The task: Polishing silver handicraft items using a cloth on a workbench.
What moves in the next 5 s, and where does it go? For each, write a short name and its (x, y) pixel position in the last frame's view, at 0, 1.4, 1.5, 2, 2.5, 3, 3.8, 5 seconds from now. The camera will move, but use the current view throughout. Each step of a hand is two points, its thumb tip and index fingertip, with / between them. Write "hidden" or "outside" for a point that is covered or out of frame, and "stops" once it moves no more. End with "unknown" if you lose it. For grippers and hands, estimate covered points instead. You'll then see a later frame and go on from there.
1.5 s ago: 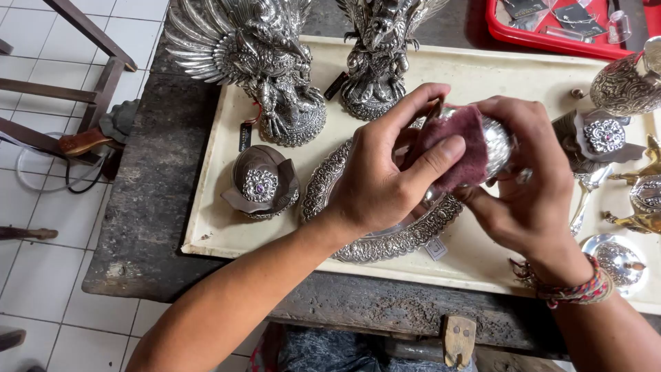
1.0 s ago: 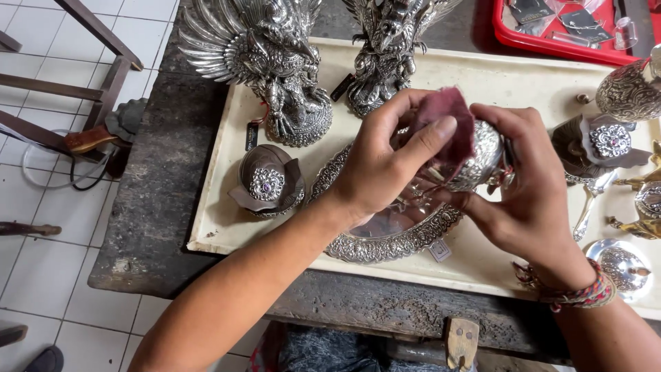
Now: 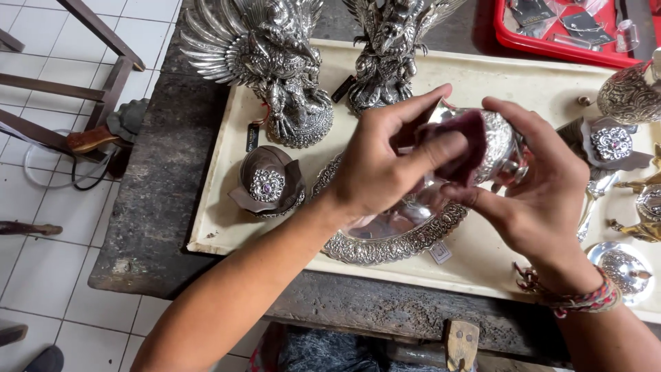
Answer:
small footed silver pot: (480, 147) (494, 140) (483, 148) (479, 162) (477, 143) stops
maroon polishing cloth: (460, 147) (458, 163) (461, 160) (455, 154) (453, 163) (453, 154) (444, 147) (444, 156)
left hand: (455, 148)/(452, 87) (470, 162)/(458, 102) (468, 156)/(455, 105) (462, 144)/(457, 98) (470, 169)/(458, 92) (463, 152)/(465, 89) (455, 136)/(453, 82) (453, 137)/(449, 103)
right hand: (449, 194)/(495, 103) (459, 187)/(507, 105) (457, 187)/(498, 114) (435, 202)/(558, 105) (463, 192)/(495, 100) (462, 188)/(486, 109) (488, 160)/(483, 103) (470, 180)/(486, 112)

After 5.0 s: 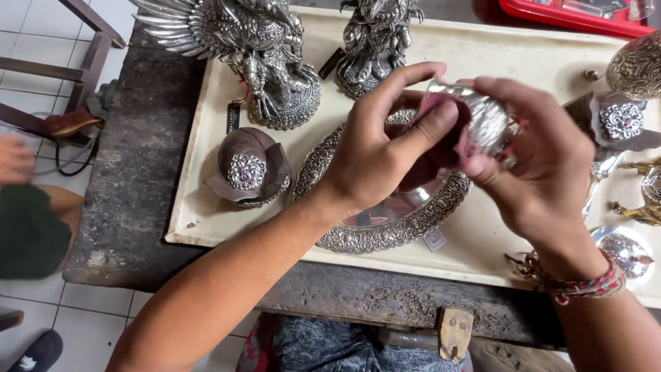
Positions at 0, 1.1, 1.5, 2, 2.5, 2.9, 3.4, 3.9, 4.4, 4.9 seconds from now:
maroon polishing cloth: (439, 136) (443, 107) (447, 101) (472, 124) (468, 108) (435, 115) (443, 113) (450, 113) (445, 111) (437, 111)
left hand: (449, 114)/(446, 76) (437, 105)/(444, 78) (443, 103)/(461, 69) (456, 126)/(460, 72) (459, 127)/(457, 58) (437, 104)/(445, 97) (439, 108)/(444, 93) (443, 110)/(452, 99) (441, 113)/(447, 99) (433, 105)/(446, 103)
right hand: (467, 163)/(487, 86) (464, 177)/(494, 104) (467, 183)/(495, 91) (525, 131)/(512, 83) (537, 118)/(516, 82) (486, 165)/(488, 103) (489, 150)/(498, 82) (508, 115)/(506, 101) (504, 115)/(501, 95) (484, 142)/(501, 100)

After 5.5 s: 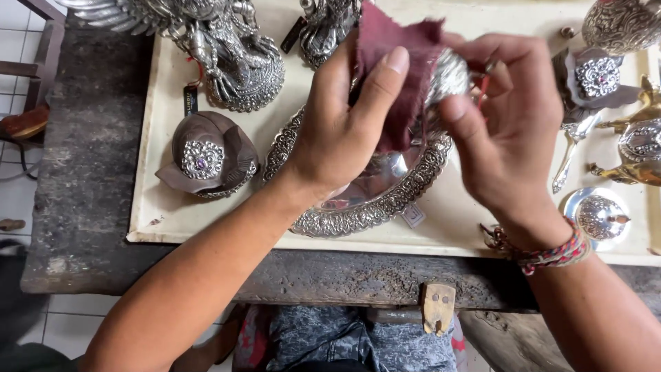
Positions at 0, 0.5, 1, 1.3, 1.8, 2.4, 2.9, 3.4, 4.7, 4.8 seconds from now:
small footed silver pot: (442, 85) (417, 100) (411, 90) (424, 88) (421, 99) (408, 89) (428, 92) (440, 81) (453, 73) (448, 76)
maroon polishing cloth: (398, 74) (381, 77) (433, 90) (419, 83) (431, 88) (429, 88) (396, 89) (395, 86) (408, 69) (402, 69)
left hand: (399, 61)/(408, 68) (386, 57)/(393, 60) (437, 99)/(395, 59) (427, 87)/(408, 59) (433, 102)/(410, 64) (434, 98)/(410, 52) (395, 58)/(404, 42) (405, 83)/(411, 81) (415, 84)/(421, 12) (411, 83)/(417, 14)
right hand: (451, 103)/(472, 52) (408, 149)/(445, 62) (418, 130)/(442, 55) (433, 131)/(447, 35) (430, 144)/(459, 55) (421, 142)/(447, 52) (433, 132)/(443, 46) (469, 84)/(459, 34) (462, 107)/(477, 26) (451, 120)/(473, 29)

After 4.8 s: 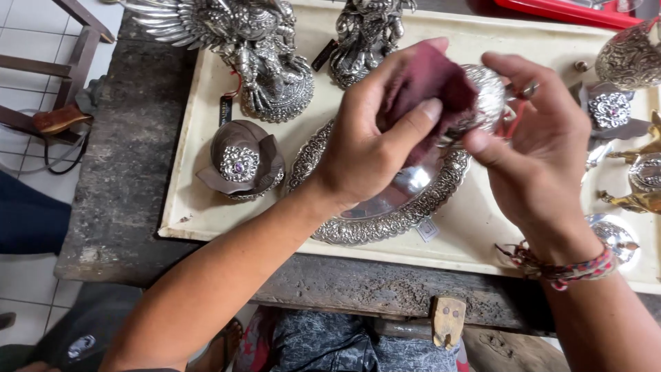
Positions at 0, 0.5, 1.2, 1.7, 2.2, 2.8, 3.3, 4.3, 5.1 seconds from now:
small footed silver pot: (470, 101) (473, 103) (480, 96) (497, 84) (487, 125) (483, 130) (500, 104) (507, 97) (515, 101)
maroon polishing cloth: (429, 93) (428, 97) (401, 88) (436, 117) (427, 125) (428, 124) (437, 143) (435, 143) (469, 99)
left hand: (437, 106)/(444, 46) (444, 105)/(447, 76) (411, 74)/(413, 70) (421, 106)/(442, 82) (429, 103)/(431, 95) (417, 120)/(433, 113) (448, 147)/(440, 133) (418, 137)/(426, 116) (472, 136)/(488, 87)
right hand: (471, 141)/(493, 61) (478, 134)/(490, 66) (544, 82)/(527, 75) (563, 67)/(550, 91) (543, 96)/(468, 104) (523, 100)/(479, 107) (564, 80)/(502, 74) (568, 91)/(532, 57) (480, 148)/(571, 49)

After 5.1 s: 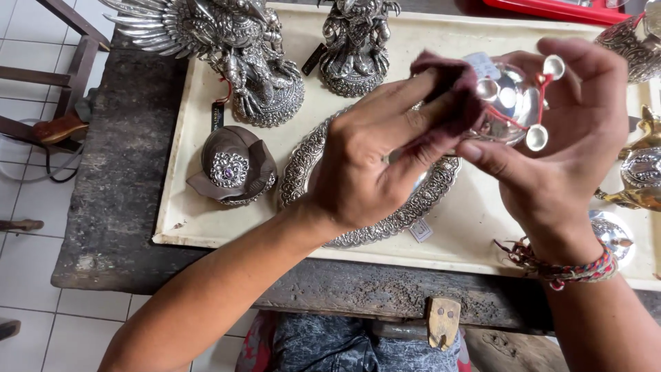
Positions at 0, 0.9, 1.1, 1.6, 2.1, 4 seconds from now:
small footed silver pot: (498, 101) (465, 123) (464, 126) (459, 123) (453, 107) (547, 28)
maroon polishing cloth: (449, 101) (432, 94) (432, 95) (431, 96) (454, 124) (418, 83)
left hand: (454, 138)/(468, 89) (442, 133)/(455, 88) (443, 131)/(457, 90) (438, 131)/(449, 115) (460, 162)/(481, 108) (416, 92)/(441, 88)
right hand: (465, 149)/(551, 49) (427, 148)/(470, 61) (433, 146)/(474, 65) (424, 146)/(453, 81) (449, 139)/(479, 70) (546, 59)/outside

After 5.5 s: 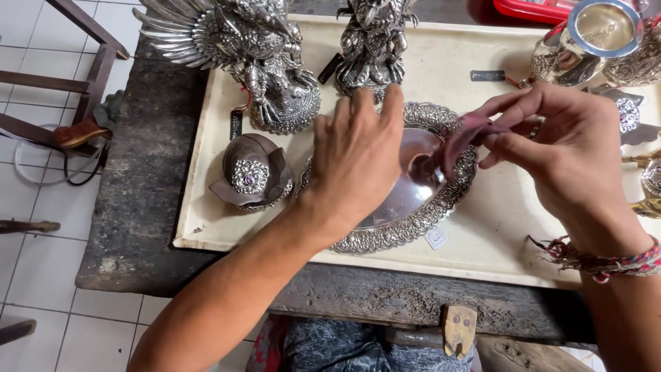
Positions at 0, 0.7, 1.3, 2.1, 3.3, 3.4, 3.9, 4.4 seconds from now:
maroon polishing cloth: (465, 139) (488, 127) (451, 145) (417, 132) (521, 160) (491, 148) (456, 171) (474, 241)
ornate oval silver tray: (387, 178) (419, 154) (424, 186) (417, 191) (424, 177) (425, 177) (417, 175) (415, 165)
left hand: (386, 141)/(389, 91) (410, 110)/(389, 90) (404, 118)/(408, 122) (393, 121)/(390, 129) (394, 109)/(393, 117) (395, 109)/(393, 118) (387, 110)/(386, 118) (381, 104)/(382, 110)
right hand: (478, 138)/(496, 134) (509, 133)/(541, 117) (460, 134)/(454, 126) (427, 141)/(421, 133) (529, 168)/(536, 157) (506, 137)/(515, 134) (473, 182)/(452, 177) (484, 258)/(471, 245)

